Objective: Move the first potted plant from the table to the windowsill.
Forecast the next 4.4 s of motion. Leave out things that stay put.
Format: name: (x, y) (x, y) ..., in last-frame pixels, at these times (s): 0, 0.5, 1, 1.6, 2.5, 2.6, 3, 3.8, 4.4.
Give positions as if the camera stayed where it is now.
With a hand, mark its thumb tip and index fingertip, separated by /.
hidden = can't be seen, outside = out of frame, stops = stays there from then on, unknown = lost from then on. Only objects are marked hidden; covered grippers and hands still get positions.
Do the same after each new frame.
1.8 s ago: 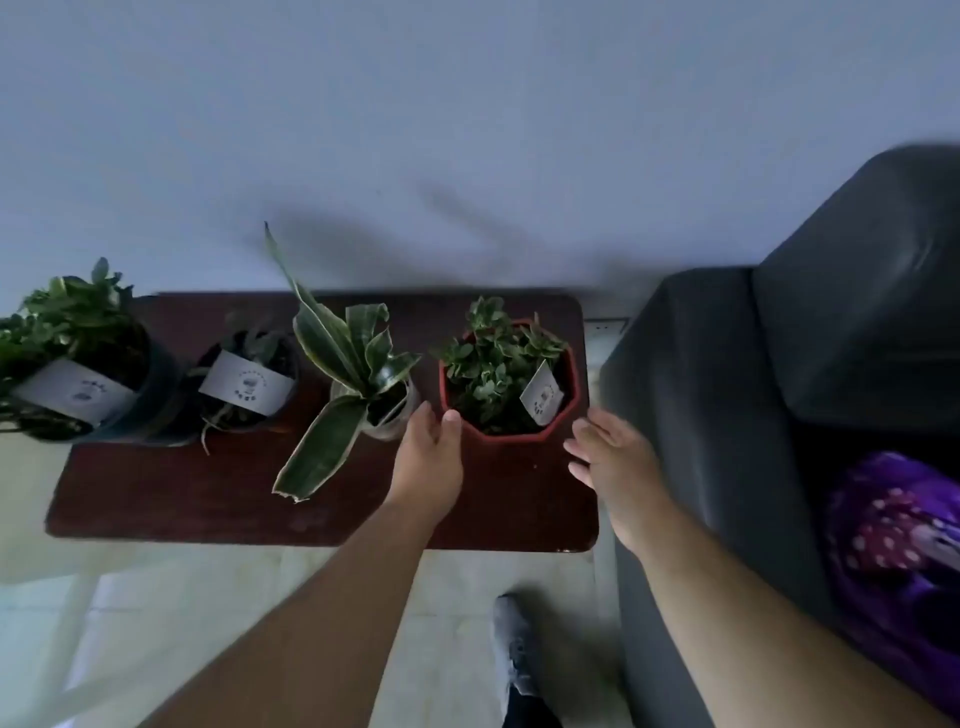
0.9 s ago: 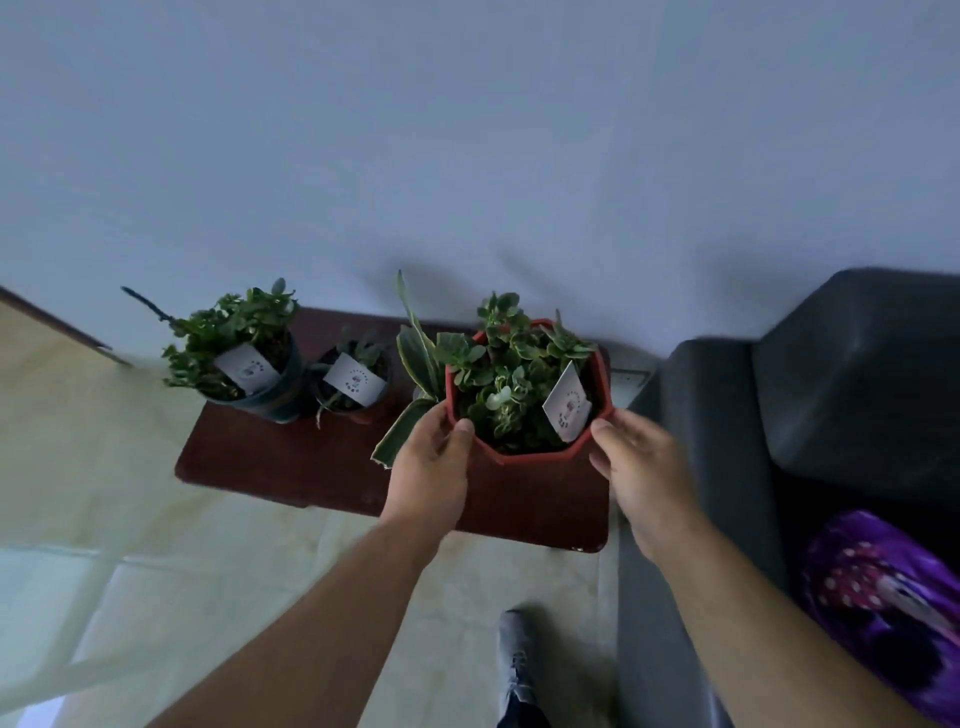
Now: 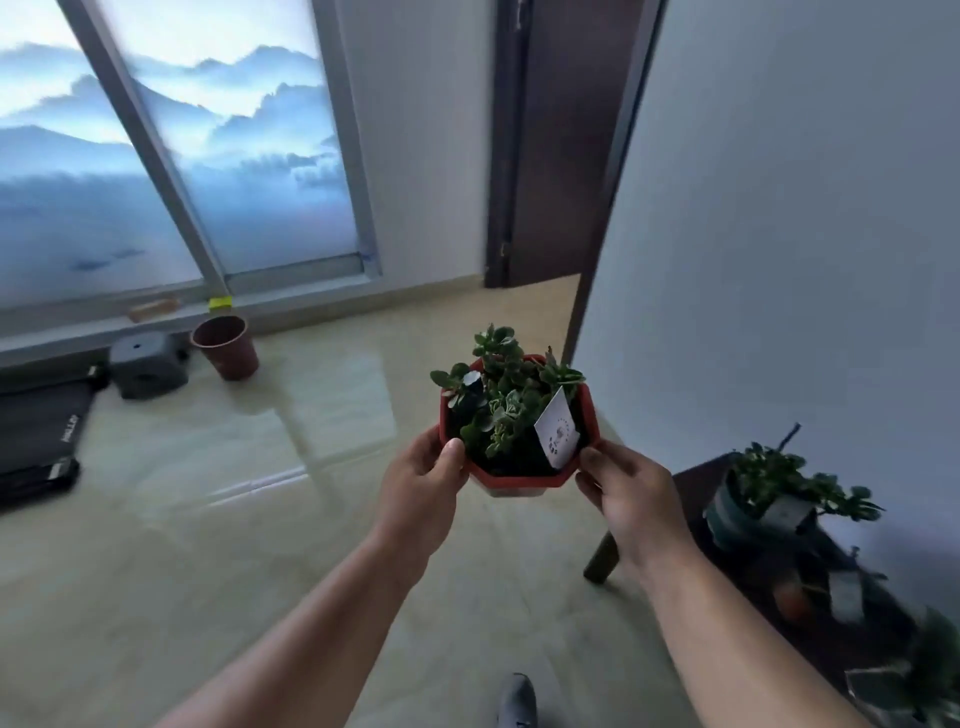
leafy succulent in red octagonal pot: (516, 417) (380, 305) (304, 249) (225, 199) (219, 166) (213, 167) (205, 191) (237, 264) (237, 276)
left hand: (454, 444)/(469, 424) (335, 325)/(348, 311) (267, 265)/(276, 250) (195, 210)/(200, 197) (197, 173)/(201, 169) (193, 175)/(197, 171) (187, 198)/(189, 195) (226, 274)/(227, 271) (228, 287)/(230, 284)
right hand: (577, 451)/(561, 452) (428, 324)/(416, 313) (349, 263)/(342, 259) (266, 212)/(265, 214) (247, 173)/(241, 170) (242, 174)/(236, 172) (227, 195)/(222, 193) (254, 265)/(249, 263) (255, 277)/(249, 275)

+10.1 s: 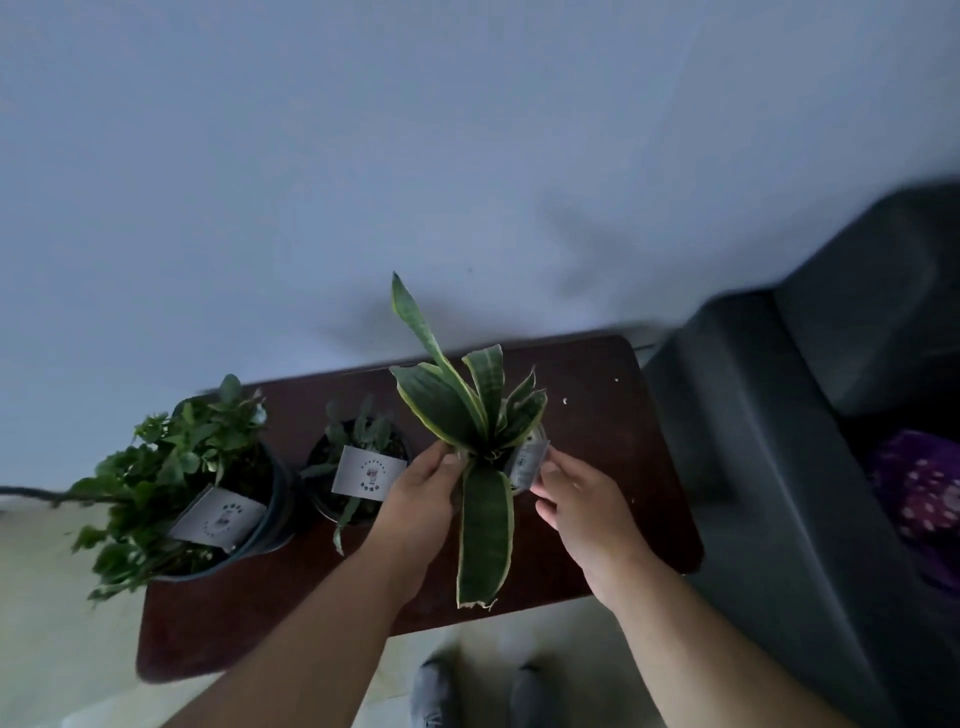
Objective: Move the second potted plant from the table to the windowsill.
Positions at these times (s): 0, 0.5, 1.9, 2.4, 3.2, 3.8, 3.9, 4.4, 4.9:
snake plant in white pot: (489, 450) (221, 544) hidden hidden hidden hidden hidden outside outside
left hand: (458, 459)/(483, 447) (79, 634)/(113, 585) unknown
right hand: (543, 463)/(520, 445) (380, 528)/(339, 481) unknown

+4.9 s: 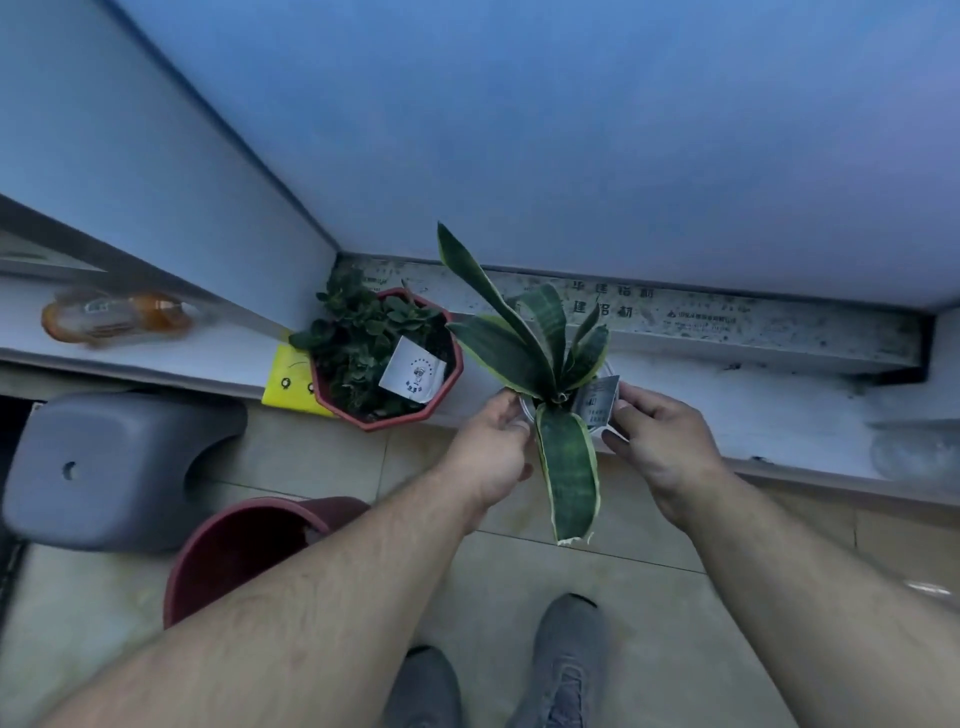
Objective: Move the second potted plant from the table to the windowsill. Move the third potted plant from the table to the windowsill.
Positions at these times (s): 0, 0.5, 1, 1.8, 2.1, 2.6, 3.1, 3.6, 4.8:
snake plant in white pot: (559, 401) (554, 388) (651, 327) hidden hidden hidden hidden hidden hidden
left hand: (527, 419)/(546, 393) (516, 423)/(511, 380) (548, 271)/(495, 166) unknown
right hand: (613, 404)/(593, 386) (606, 395)/(593, 374) outside/(915, 361) unknown

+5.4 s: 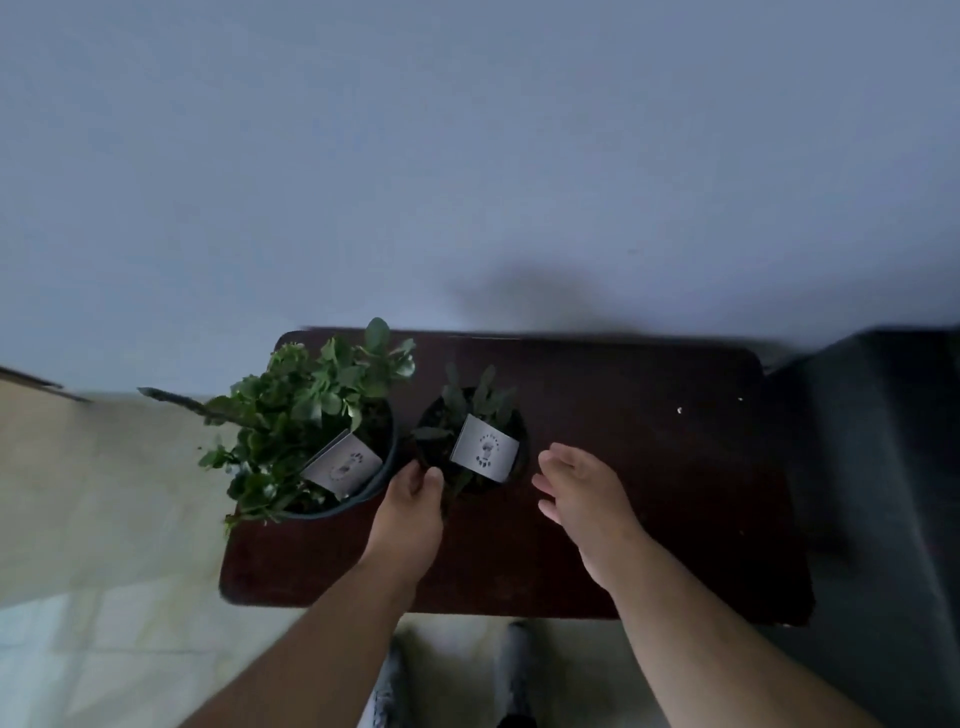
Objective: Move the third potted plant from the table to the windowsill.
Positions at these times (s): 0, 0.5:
small cactus in black-rimmed orange pot: (471, 440) (493, 445)
left hand: (435, 465)/(431, 454) (448, 473)/(458, 456)

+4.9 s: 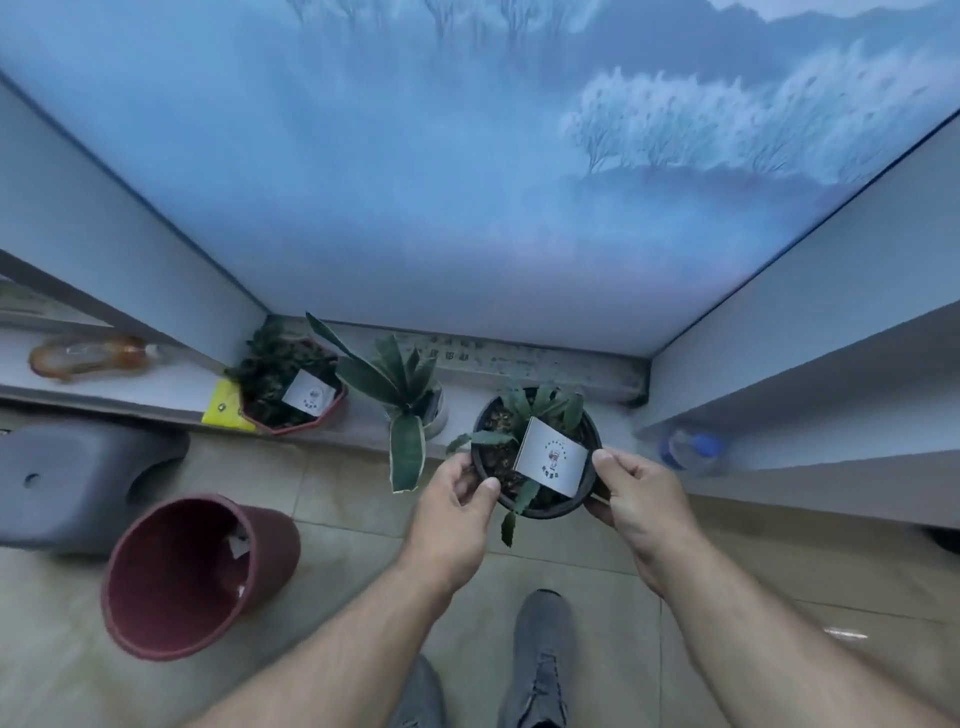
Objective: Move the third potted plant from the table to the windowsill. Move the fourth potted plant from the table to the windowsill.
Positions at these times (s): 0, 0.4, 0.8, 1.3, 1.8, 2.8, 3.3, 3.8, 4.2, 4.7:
small cactus in black-rimmed orange pot: (535, 452) (520, 424) (516, 418) (518, 416) (518, 416) hidden hidden hidden hidden hidden
left hand: (494, 482)/(500, 452) (492, 449)/(493, 426) (489, 444)/(492, 427) (485, 443)/(471, 423) (637, 178)/(527, 117) unknown
right hand: (593, 455)/(569, 463) (562, 428)/(544, 431) (553, 420)/(538, 419) (572, 425)/(573, 420) outside/(919, 286) unknown

